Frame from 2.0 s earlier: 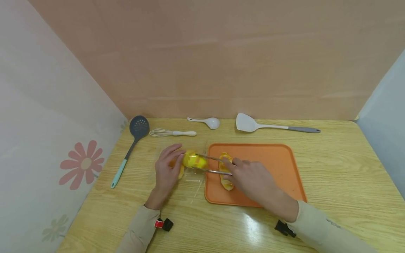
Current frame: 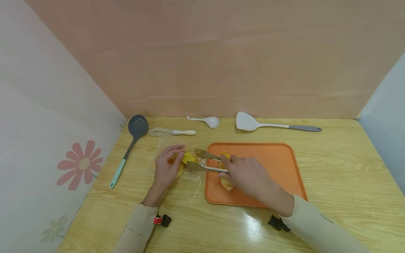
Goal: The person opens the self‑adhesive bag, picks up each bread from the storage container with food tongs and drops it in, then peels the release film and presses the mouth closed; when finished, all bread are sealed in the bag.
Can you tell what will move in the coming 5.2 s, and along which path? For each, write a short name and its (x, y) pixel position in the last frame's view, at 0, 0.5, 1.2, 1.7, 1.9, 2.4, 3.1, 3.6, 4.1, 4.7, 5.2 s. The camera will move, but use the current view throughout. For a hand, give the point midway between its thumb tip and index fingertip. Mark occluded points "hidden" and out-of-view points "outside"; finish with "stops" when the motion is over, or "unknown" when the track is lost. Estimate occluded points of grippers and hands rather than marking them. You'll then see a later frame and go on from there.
metal food tongs: (219, 165) (214, 167) (207, 164) (206, 164) (208, 165) (213, 166) (223, 168) (247, 171) (268, 176) (268, 180) (265, 180)
yellow bread: (188, 158) (188, 159) (171, 153) (175, 159) stops
left hand: (187, 153) (191, 154) (197, 159) (193, 156) (192, 156) (187, 151) (186, 150) (186, 151) (187, 151) (189, 153) (189, 154)
right hand: (224, 169) (222, 173) (213, 168) (212, 170) (212, 171) (216, 172) (225, 172) (247, 174) (269, 179) (272, 183) (269, 183)

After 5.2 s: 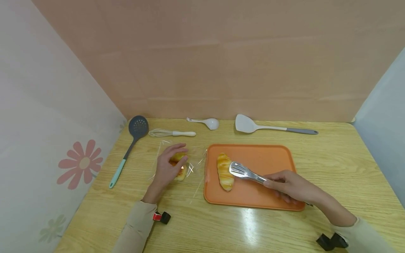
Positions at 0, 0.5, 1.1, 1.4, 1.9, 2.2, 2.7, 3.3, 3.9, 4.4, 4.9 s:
metal food tongs: (263, 181) (258, 180) (247, 178) (245, 175) (244, 166) (246, 170) (248, 176) (243, 173) (242, 168) (235, 175) (236, 177)
striped croissant: (225, 172) (220, 173) (209, 178) (209, 176) (212, 167) (213, 169) (213, 171) (210, 177) (207, 165) stops
left hand: (190, 155) (191, 151) (198, 153) (196, 152) (196, 151) (195, 157) (197, 169) (194, 173) (194, 171) (197, 174) (198, 170)
right hand: (268, 183) (262, 183) (250, 182) (249, 181) (248, 169) (249, 174) (251, 181) (247, 177) (249, 177) (236, 177) (236, 180)

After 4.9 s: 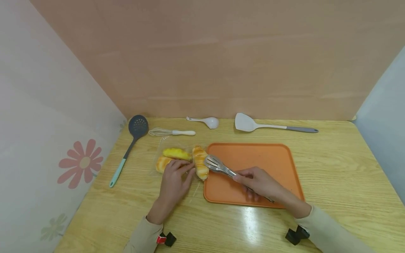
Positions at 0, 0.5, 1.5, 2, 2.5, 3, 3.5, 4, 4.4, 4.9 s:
left hand: (198, 168) (199, 168) (198, 163) (198, 162) (198, 175) (201, 179) (199, 174) (199, 177) (202, 179) (206, 178)

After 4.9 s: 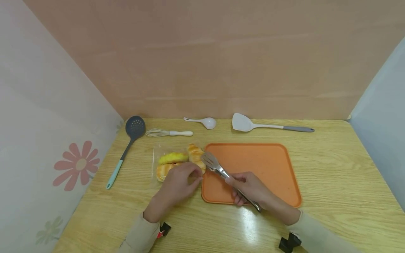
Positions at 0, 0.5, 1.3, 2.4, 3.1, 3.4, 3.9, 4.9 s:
metal food tongs: (228, 179) (228, 179) (227, 178) (299, 169) (334, 170) (338, 173) (337, 174) (341, 181)
clear self-adhesive bag: (178, 161) (180, 164) (180, 165) (180, 166) (181, 162) (175, 157) (171, 155) (178, 156)
yellow bread: (173, 158) (177, 159) (182, 160) (180, 162) (174, 160) (167, 159) (165, 162) (173, 164)
striped croissant: (197, 158) (196, 162) (195, 164) (193, 165) (189, 157) (177, 147) (168, 145) (177, 147)
ridged golden bread loaf: (167, 171) (175, 173) (174, 173) (172, 174) (175, 173) (177, 168) (180, 166) (187, 165)
left hand: (204, 178) (191, 145) (194, 148) (191, 149) (180, 142) (166, 138) (151, 140) (159, 146)
right hand: (228, 180) (228, 180) (228, 181) (305, 170) (345, 177) (352, 180) (335, 174) (205, 163)

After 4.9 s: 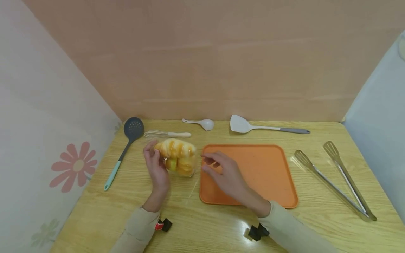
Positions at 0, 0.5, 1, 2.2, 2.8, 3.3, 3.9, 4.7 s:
clear self-adhesive bag: (177, 157) (178, 158) (179, 158) (180, 158) (177, 165) (179, 163) (177, 171) (178, 173)
yellow bread: (171, 164) (171, 166) (172, 165) (173, 165) (169, 171) (172, 170) (167, 181) (168, 179)
striped croissant: (175, 148) (176, 151) (177, 152) (178, 149) (173, 158) (177, 154) (176, 160) (179, 157)
ridged golden bread loaf: (185, 166) (185, 168) (185, 168) (188, 167) (185, 175) (187, 172) (183, 184) (183, 185)
left hand: (158, 147) (159, 145) (162, 142) (153, 140) (151, 145) (152, 144) (153, 148) (160, 140)
right hand: (204, 164) (199, 155) (200, 153) (204, 153) (196, 159) (204, 153) (200, 150) (199, 148)

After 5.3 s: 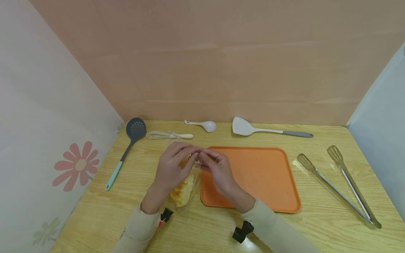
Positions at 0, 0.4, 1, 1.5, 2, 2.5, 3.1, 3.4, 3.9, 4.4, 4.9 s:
thin release film strip: hidden hidden hidden (182, 153) (179, 146) (178, 148) (147, 138) (132, 130) hidden hidden hidden
left hand: (201, 152) (201, 154) (197, 155) (171, 138) (171, 147) (169, 151) (134, 136) (119, 138) (135, 148) (130, 146) (129, 137)

